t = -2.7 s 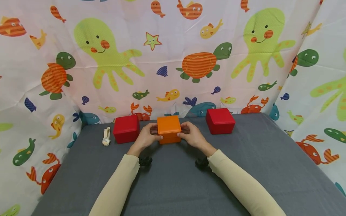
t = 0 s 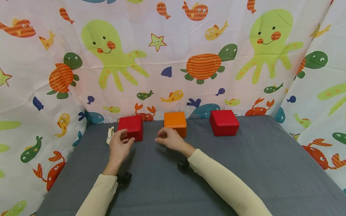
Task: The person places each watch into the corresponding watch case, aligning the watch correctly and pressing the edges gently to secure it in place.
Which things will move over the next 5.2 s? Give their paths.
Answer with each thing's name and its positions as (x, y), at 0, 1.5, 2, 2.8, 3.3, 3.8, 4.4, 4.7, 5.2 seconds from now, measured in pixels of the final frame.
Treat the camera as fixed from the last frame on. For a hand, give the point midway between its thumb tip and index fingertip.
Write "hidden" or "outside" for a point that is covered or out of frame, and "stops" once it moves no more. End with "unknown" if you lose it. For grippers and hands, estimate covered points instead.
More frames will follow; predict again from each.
red watch case: (131, 128) (132, 129) (138, 133) stops
left hand: (132, 134) (126, 133) (132, 137) (134, 140) stops
right hand: (159, 137) (143, 131) (149, 135) (149, 137) (150, 136) (150, 133) (146, 135) (146, 137) (147, 138)

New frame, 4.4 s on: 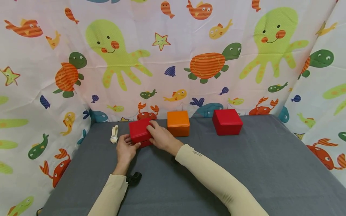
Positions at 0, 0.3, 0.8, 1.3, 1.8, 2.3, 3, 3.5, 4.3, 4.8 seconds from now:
right hand: (150, 134) (149, 136) (150, 137) (150, 136) (149, 136) (149, 132) (144, 119) (142, 111) (145, 109) (148, 118)

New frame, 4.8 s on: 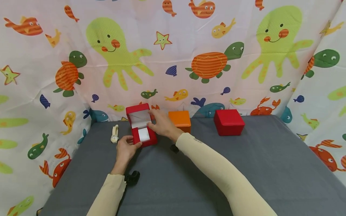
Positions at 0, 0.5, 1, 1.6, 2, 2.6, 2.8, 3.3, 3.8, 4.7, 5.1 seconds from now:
cream wristwatch: (115, 137) (115, 137) (115, 140) (115, 139) (115, 139) (115, 140) (115, 139) (116, 139) (121, 137) (137, 136) (151, 137)
white watch cushion: (144, 134) (144, 134) (144, 137) (144, 136) (144, 136) (144, 136) (144, 136) (143, 135) (144, 135) (152, 134) (160, 138)
left hand: (138, 139) (130, 140) (118, 140) (117, 139) (117, 140) (115, 140) (115, 141) (116, 139) (122, 136) (137, 136) (150, 138)
right hand: (149, 118) (146, 136) (144, 138) (146, 136) (146, 136) (145, 135) (145, 134) (145, 134) (145, 134) (154, 130) (161, 131)

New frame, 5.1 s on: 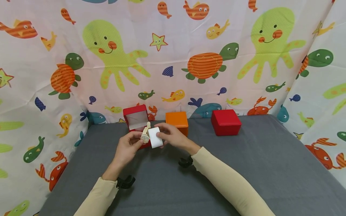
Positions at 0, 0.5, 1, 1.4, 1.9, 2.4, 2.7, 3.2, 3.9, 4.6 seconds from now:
cream wristwatch: (145, 137) (155, 140) (159, 137) (161, 133) (161, 134) (161, 135) (161, 134) (158, 133) (162, 132) (160, 143)
white watch cushion: (155, 137) (163, 139) (166, 134) (168, 133) (168, 134) (168, 136) (168, 136) (166, 134) (168, 131) (165, 139)
left hand: (146, 137) (156, 141) (163, 140) (165, 135) (164, 136) (164, 137) (164, 136) (161, 135) (162, 135) (161, 140)
right hand: (157, 130) (164, 132) (169, 127) (171, 125) (171, 133) (169, 136) (169, 135) (168, 135) (169, 132) (167, 139)

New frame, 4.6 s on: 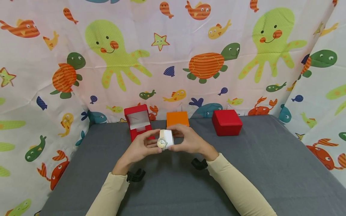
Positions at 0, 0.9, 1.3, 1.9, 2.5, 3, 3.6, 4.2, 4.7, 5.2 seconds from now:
cream wristwatch: (162, 142) (163, 143) (163, 145) (164, 144) (164, 143) (163, 141) (162, 139) (163, 138) (157, 138) (147, 135)
white watch cushion: (167, 139) (166, 139) (166, 141) (167, 140) (167, 140) (164, 141) (164, 141) (164, 140) (158, 140) (148, 137)
left hand: (162, 139) (165, 140) (163, 142) (165, 141) (168, 144) (166, 141) (165, 138) (163, 140) (157, 140) (148, 137)
right hand: (169, 139) (169, 140) (168, 142) (168, 142) (168, 141) (166, 142) (165, 141) (166, 140) (161, 139) (151, 136)

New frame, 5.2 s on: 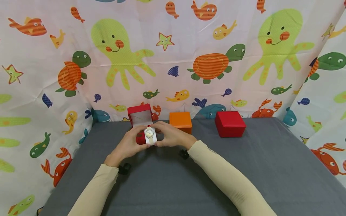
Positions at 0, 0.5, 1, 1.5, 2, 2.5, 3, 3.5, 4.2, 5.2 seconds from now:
red watch case: (142, 125) (142, 125) (142, 125) (142, 125) (142, 125) (142, 125) (142, 127) (142, 127) (143, 131) (143, 133)
cream wristwatch: (150, 134) (144, 130) (143, 131) (143, 131) (143, 132) (143, 132) (143, 132) (143, 132) (143, 132) hidden
white watch cushion: (151, 136) (145, 132) (144, 133) (144, 133) (144, 134) (144, 134) (144, 135) (144, 135) (144, 135) hidden
left hand: (151, 136) (145, 132) (145, 133) (145, 133) (144, 134) (142, 133) (138, 138) stops
right hand: (154, 135) (148, 131) (147, 132) (147, 132) (147, 133) (148, 128) (151, 113) (146, 108) (148, 117) (151, 137)

